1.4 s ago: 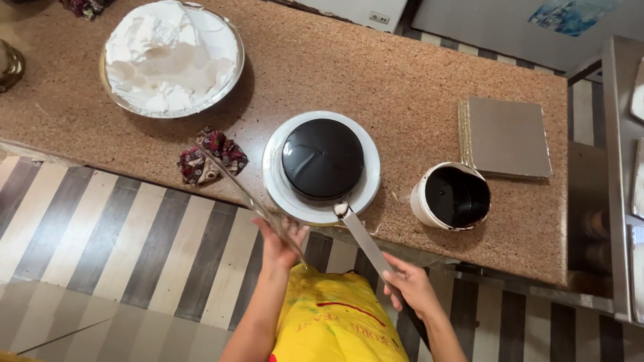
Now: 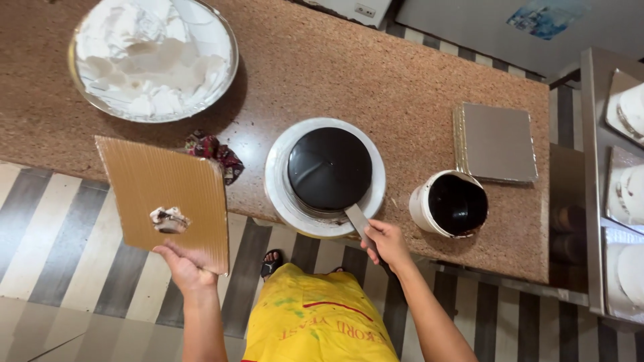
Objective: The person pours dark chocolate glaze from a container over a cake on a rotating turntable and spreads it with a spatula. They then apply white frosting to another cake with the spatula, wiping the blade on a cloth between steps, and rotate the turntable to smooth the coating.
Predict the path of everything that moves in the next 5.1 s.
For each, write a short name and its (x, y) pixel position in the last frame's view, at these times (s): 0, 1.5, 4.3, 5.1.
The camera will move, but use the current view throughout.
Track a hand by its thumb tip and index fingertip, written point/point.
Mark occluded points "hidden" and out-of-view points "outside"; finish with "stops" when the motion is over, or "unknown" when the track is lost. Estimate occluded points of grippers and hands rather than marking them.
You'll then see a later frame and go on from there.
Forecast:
long metal icing spatula: (362, 226) (420, 321) outside (487, 200)
square foil cake board: (166, 206) (341, 178) hidden hidden
dark chocolate glazed cake: (329, 169) (406, 209) hidden hidden
left hand: (155, 251)/(172, 229) (305, 171)/(321, 178) outside (331, 257)/(333, 245)
right hand: (367, 227)/(359, 223) (423, 293)/(415, 275) outside (508, 221)/(500, 192)

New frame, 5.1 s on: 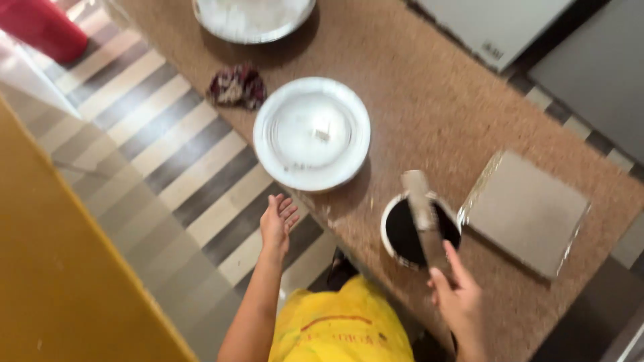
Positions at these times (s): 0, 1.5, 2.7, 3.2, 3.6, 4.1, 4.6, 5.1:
long metal icing spatula: (431, 241) (300, 148) outside outside outside (197, 134) (269, 150) (264, 172)
round brown sponge cake: hidden outside outside outside outside (213, 51) (296, 88) (297, 98)
metal cake turntable with purple base: (312, 134) (312, 134) (312, 134) (312, 134) (312, 134) (312, 134) (315, 126) (303, 119)
left hand: (271, 195)/(284, 193) (255, 183)/(261, 186) unknown
right hand: (434, 272)/(449, 244) (287, 168)/(303, 154) outside outside outside/(174, 2) (200, 127)/(205, 130) (270, 152)/(268, 147) (264, 176)/(263, 175)

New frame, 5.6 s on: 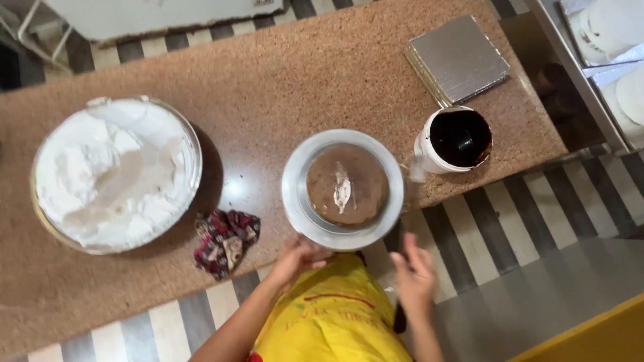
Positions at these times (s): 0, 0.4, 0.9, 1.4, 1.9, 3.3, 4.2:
long metal icing spatula: (411, 226) (402, 222) (406, 213) (403, 212) (448, 237) (354, 245) (294, 235)
round brown sponge cake: (346, 186) (339, 191) (341, 182) (341, 178) (338, 180) (328, 182) (328, 182)
maroon patterned cloth: (225, 242) (225, 242) (225, 242) (225, 242) (225, 242) (229, 223) (242, 235)
left hand: (310, 245)/(300, 227) (283, 227)/(274, 217) (323, 242)/(329, 237) (298, 231)/(315, 231) (267, 182)/(277, 182) (201, 239)/(206, 237) (226, 248)/(230, 239)
right hand: (394, 257)/(410, 235) (401, 243)/(404, 223) (401, 224)/(400, 206) (401, 226)/(401, 207) (458, 246)/(453, 232) (371, 249)/(364, 241) (300, 242)/(298, 230)

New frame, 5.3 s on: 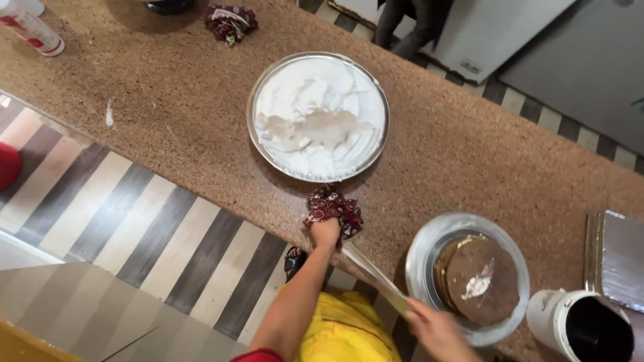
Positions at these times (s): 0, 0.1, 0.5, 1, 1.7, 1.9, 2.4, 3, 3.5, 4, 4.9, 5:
long metal icing spatula: (392, 294) (417, 268) (361, 175) (343, 243) (498, 329) (393, 192) (316, 158) (366, 259) (482, 359) (474, 361) outside outside
round brown sponge cake: (479, 279) (479, 279) (479, 279) (479, 279) (479, 279) (479, 279) (479, 279) (479, 279) (479, 279) (470, 287) (470, 285) (466, 285)
metal cake turntable with purple base: (467, 279) (467, 279) (467, 279) (467, 279) (467, 279) (467, 279) (467, 279) (467, 279) (465, 285) (466, 291) (461, 290) (458, 291)
maroon patterned cloth: (334, 211) (329, 205) (332, 227) stops
left hand: (333, 217)/(333, 215) (336, 224)/(331, 218) (282, 179)/(275, 161) (310, 226)/(316, 210) (330, 220)/(328, 205) (288, 184)/(281, 172) (282, 182)/(279, 165) (298, 231)/(306, 225) (394, 283)/(396, 272) (388, 267)/(391, 275) (402, 290)/(398, 299) (396, 284)/(392, 287)
right hand: (409, 313)/(403, 298) (442, 292)/(430, 270) (346, 169)/(364, 179) (351, 251)/(347, 241) outside/(506, 357) (410, 224)/(402, 196) (321, 160)/(318, 154) (373, 260)/(371, 247) outside outside outside outside

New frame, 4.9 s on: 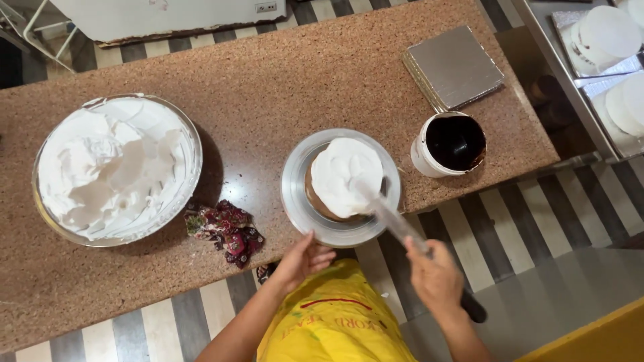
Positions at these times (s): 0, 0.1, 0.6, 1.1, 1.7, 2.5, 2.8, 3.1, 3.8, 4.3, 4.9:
long metal icing spatula: (411, 239) (406, 233) (397, 237) (390, 239) (389, 236) (391, 234) (369, 259) (358, 241) (241, 206) (208, 165) (202, 184)
left hand: (306, 226)/(318, 233) (300, 225)/(308, 227) (238, 193)/(254, 193) (319, 250)/(321, 259) (301, 244)/(311, 247) (293, 235)/(296, 239) (336, 261)/(339, 248) (321, 244)/(299, 201) (177, 219)/(167, 211) (186, 215)/(173, 202) (188, 214)/(180, 203)
right hand: (414, 256)/(407, 241) (409, 259)/(410, 242) (399, 261)/(400, 243) (394, 262)/(393, 244) (394, 260)/(394, 242) (397, 257)/(397, 240) (385, 278)/(374, 261) (379, 260)/(366, 243) (239, 206)/(235, 197) (209, 158)/(206, 154) (199, 183)/(199, 180)

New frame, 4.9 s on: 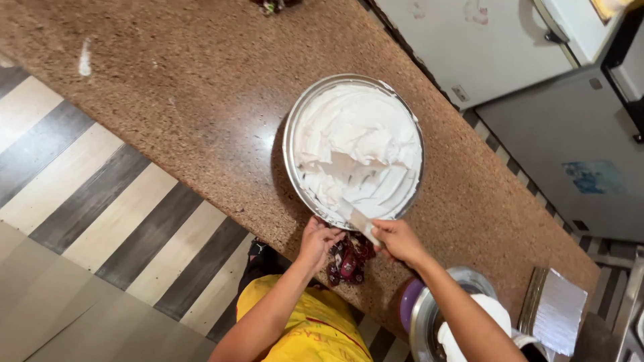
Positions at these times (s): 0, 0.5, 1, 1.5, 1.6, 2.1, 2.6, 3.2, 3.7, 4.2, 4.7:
long metal icing spatula: (370, 231) (549, 329) (528, 347) (529, 341) (521, 355) (533, 353) (519, 361) outside (439, 236) (372, 223) (550, 318)
round brown sponge cake: (473, 327) (473, 327) (460, 340) (459, 334) (461, 334) (462, 333) (465, 328) (469, 330) (460, 335) stops
metal cake turntable with purple base: (453, 317) (435, 323) (445, 326) (447, 322) (448, 321) (450, 320) (451, 315) (452, 315) (441, 320) (441, 320) (446, 324)
left hand: (334, 233)/(330, 212) (392, 306)/(399, 303) (407, 305)/(412, 293) (405, 313)/(410, 304) (407, 317)/(409, 305) (409, 334)/(410, 319) (413, 290)/(410, 271) (417, 302)/(422, 294) (361, 269)/(357, 249) (334, 236)/(323, 217) (401, 320)/(406, 317)
right hand: (374, 232)/(368, 222) (576, 350)/(542, 318) (514, 349)/(506, 327) (502, 355)/(509, 319) outside/(507, 346) (517, 361)/(497, 335) (500, 357)/outside outside/(513, 354) (451, 256)/(435, 236) (378, 225)/(369, 219) (572, 347)/(557, 327)

